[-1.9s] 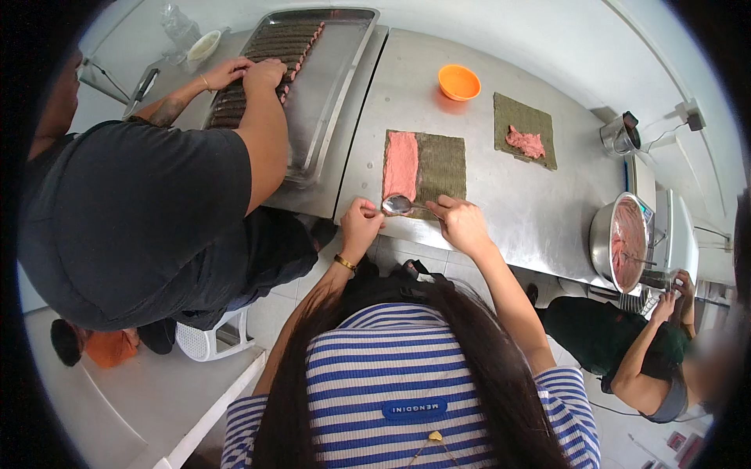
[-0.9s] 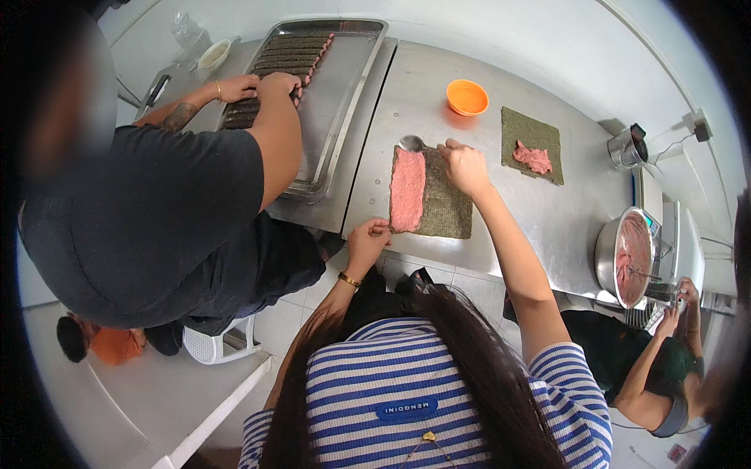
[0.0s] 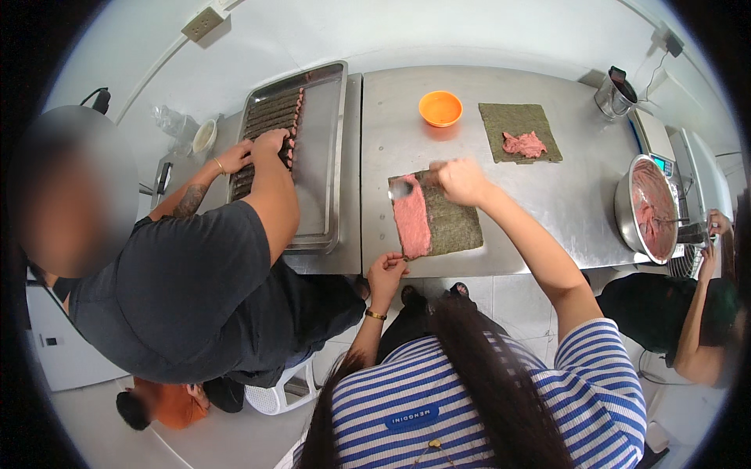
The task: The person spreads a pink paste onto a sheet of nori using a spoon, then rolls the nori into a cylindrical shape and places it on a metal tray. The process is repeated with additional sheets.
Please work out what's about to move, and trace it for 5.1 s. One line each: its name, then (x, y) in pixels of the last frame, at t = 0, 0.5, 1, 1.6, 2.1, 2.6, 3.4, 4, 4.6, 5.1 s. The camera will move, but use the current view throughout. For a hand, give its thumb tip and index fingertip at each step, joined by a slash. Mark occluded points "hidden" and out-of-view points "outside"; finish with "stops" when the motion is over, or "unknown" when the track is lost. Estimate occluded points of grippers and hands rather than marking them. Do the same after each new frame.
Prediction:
metal spoon: (415, 185) (420, 159) (430, 224) (433, 232) (426, 185) (429, 157) (421, 163) (446, 167) (448, 226) (444, 235)
left hand: (402, 261)/(400, 257) (402, 261)/(400, 256) (403, 260)/(400, 255) (403, 259)/(401, 254) (406, 260)/(404, 256) (407, 259)/(405, 254) (411, 261)/(410, 254) (444, 280)/(436, 254) (466, 279)/(466, 246) (463, 269)/(466, 246)
right hand: (445, 187)/(438, 184) (442, 165)/(441, 163) (457, 226)/(449, 222) (465, 244)/(451, 231) (455, 189)/(441, 182) (453, 154)/(441, 151) (442, 153)/(434, 154) (467, 163)/(462, 165) (465, 237)/(461, 236) (474, 245)/(466, 238)

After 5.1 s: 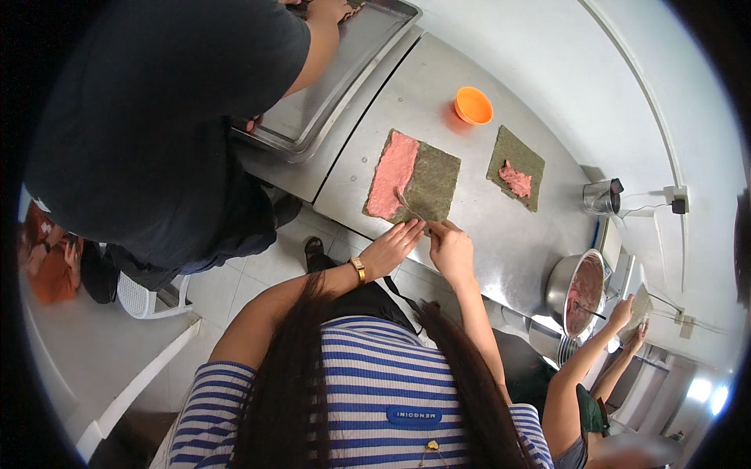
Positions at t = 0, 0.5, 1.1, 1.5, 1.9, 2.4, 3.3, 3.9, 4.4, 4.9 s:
metal spoon: (412, 211) (408, 228) (403, 222) (406, 215) (392, 223) (406, 214) (409, 201) (426, 172) (402, 226) (412, 159)
right hand: (435, 235)/(430, 225) (429, 256)/(422, 237) (428, 246)/(421, 229) (434, 238)/(427, 225) (417, 245)/(408, 229) (441, 224)/(427, 213) (442, 214)/(428, 200) (446, 197)/(441, 184) (434, 239)/(423, 228) (442, 174)/(430, 161)

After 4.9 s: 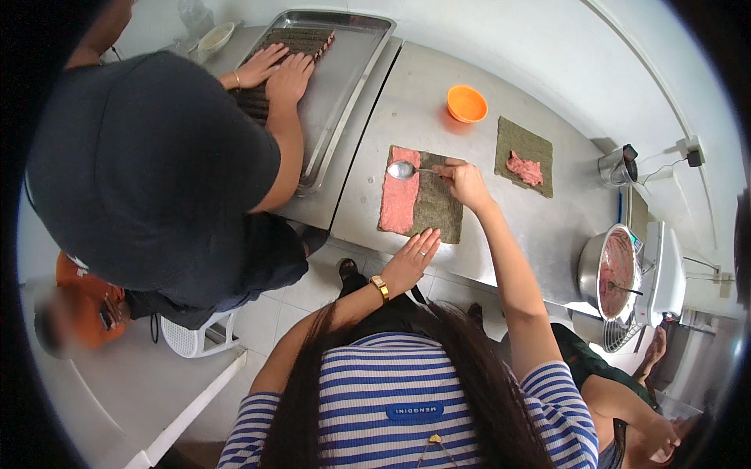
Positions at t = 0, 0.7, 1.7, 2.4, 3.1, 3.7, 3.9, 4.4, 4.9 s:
metal spoon: (418, 170) (420, 157) (432, 151) (436, 172) (419, 248) (446, 213) (447, 215) (429, 224) (429, 234)
left hand: (420, 267)/(437, 238) (421, 272)/(437, 239) (422, 274)/(435, 239) (422, 274)/(435, 239) (419, 271)/(434, 237) (407, 285)/(421, 264) (377, 266)/(385, 249) (354, 250)/(361, 243) (360, 258)/(370, 246)
right hand: (449, 178)/(436, 169) (449, 173)/(435, 162) (456, 159)/(448, 152) (452, 187)/(445, 183) (436, 265)/(432, 264) (454, 242)/(444, 236) (451, 242)/(445, 239) (447, 255)/(444, 241) (447, 263)/(443, 250)

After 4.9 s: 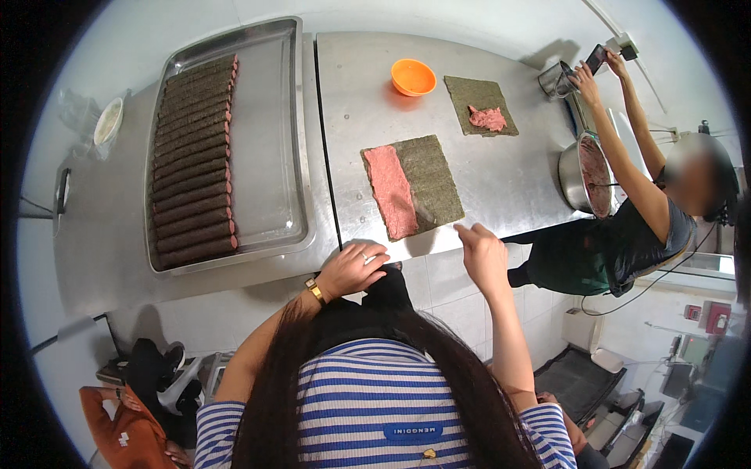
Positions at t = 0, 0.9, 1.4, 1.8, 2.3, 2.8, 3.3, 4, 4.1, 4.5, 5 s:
metal spoon: (437, 222) (420, 189) (420, 198) (427, 216) (411, 243) (413, 184) (409, 170) (399, 183) (405, 215) (416, 210) (438, 197)
right hand: (466, 241)/(456, 230) (445, 213)/(437, 202) (445, 227)/(437, 212) (448, 245)/(441, 231) (434, 264)/(427, 251) (437, 208)/(430, 198) (434, 196)/(426, 183) (425, 203)/(416, 189) (431, 231)/(421, 217) (442, 230)/(435, 219) (458, 219)/(449, 208)

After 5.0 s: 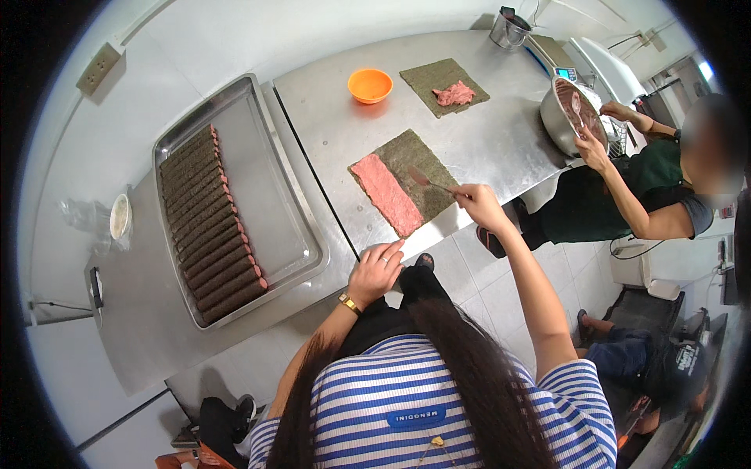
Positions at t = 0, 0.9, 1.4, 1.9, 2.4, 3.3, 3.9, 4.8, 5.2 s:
metal spoon: (433, 184) (442, 227) (434, 217) (435, 217) (438, 229) (462, 194) (465, 130) stops
left hand: (401, 268)/(401, 254) (399, 269)/(400, 254) (400, 270)/(400, 254) (400, 270)/(401, 254) (401, 270)/(402, 255) (399, 272)/(398, 255) (386, 265)/(380, 253) (392, 260)/(396, 252) (382, 213)/(379, 200)
right hand: (458, 198)/(447, 191) (468, 233)/(459, 231) (467, 226)/(453, 215) (468, 224)/(454, 214) (470, 243)/(459, 233) (479, 207)/(469, 201) (467, 157)/(468, 146) (415, 237)/(417, 231) (421, 226)/(423, 225)

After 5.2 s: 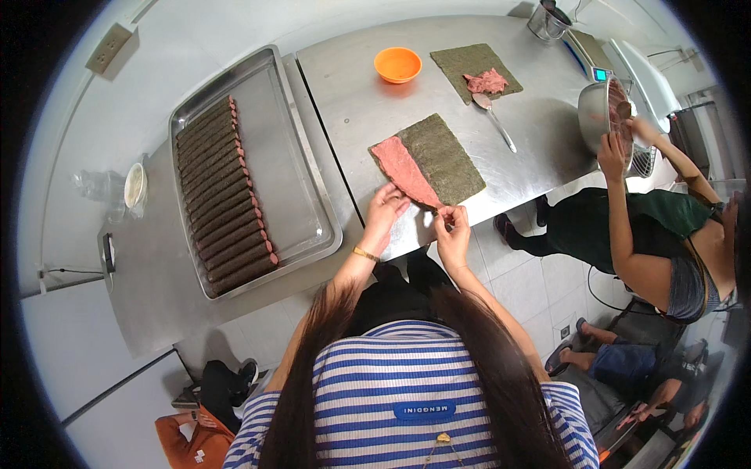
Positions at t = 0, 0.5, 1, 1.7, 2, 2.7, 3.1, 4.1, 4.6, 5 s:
left hand: (400, 197)/(399, 183) (401, 170)/(397, 163) (400, 171)/(395, 161) (407, 159)/(402, 150) (408, 159)/(401, 150) (405, 167)/(414, 155) (402, 171)/(419, 161) (391, 166)/(408, 156) (392, 166)/(405, 158) (388, 178)/(402, 166)
right hand: (438, 214)/(440, 214) (439, 219)/(442, 215) (407, 221)/(402, 202) (421, 202)/(424, 176) (419, 196)/(424, 173) (418, 194)/(425, 173) (413, 187)/(421, 167) (420, 188)/(423, 177) (440, 208)/(443, 197) (438, 203)/(439, 189)

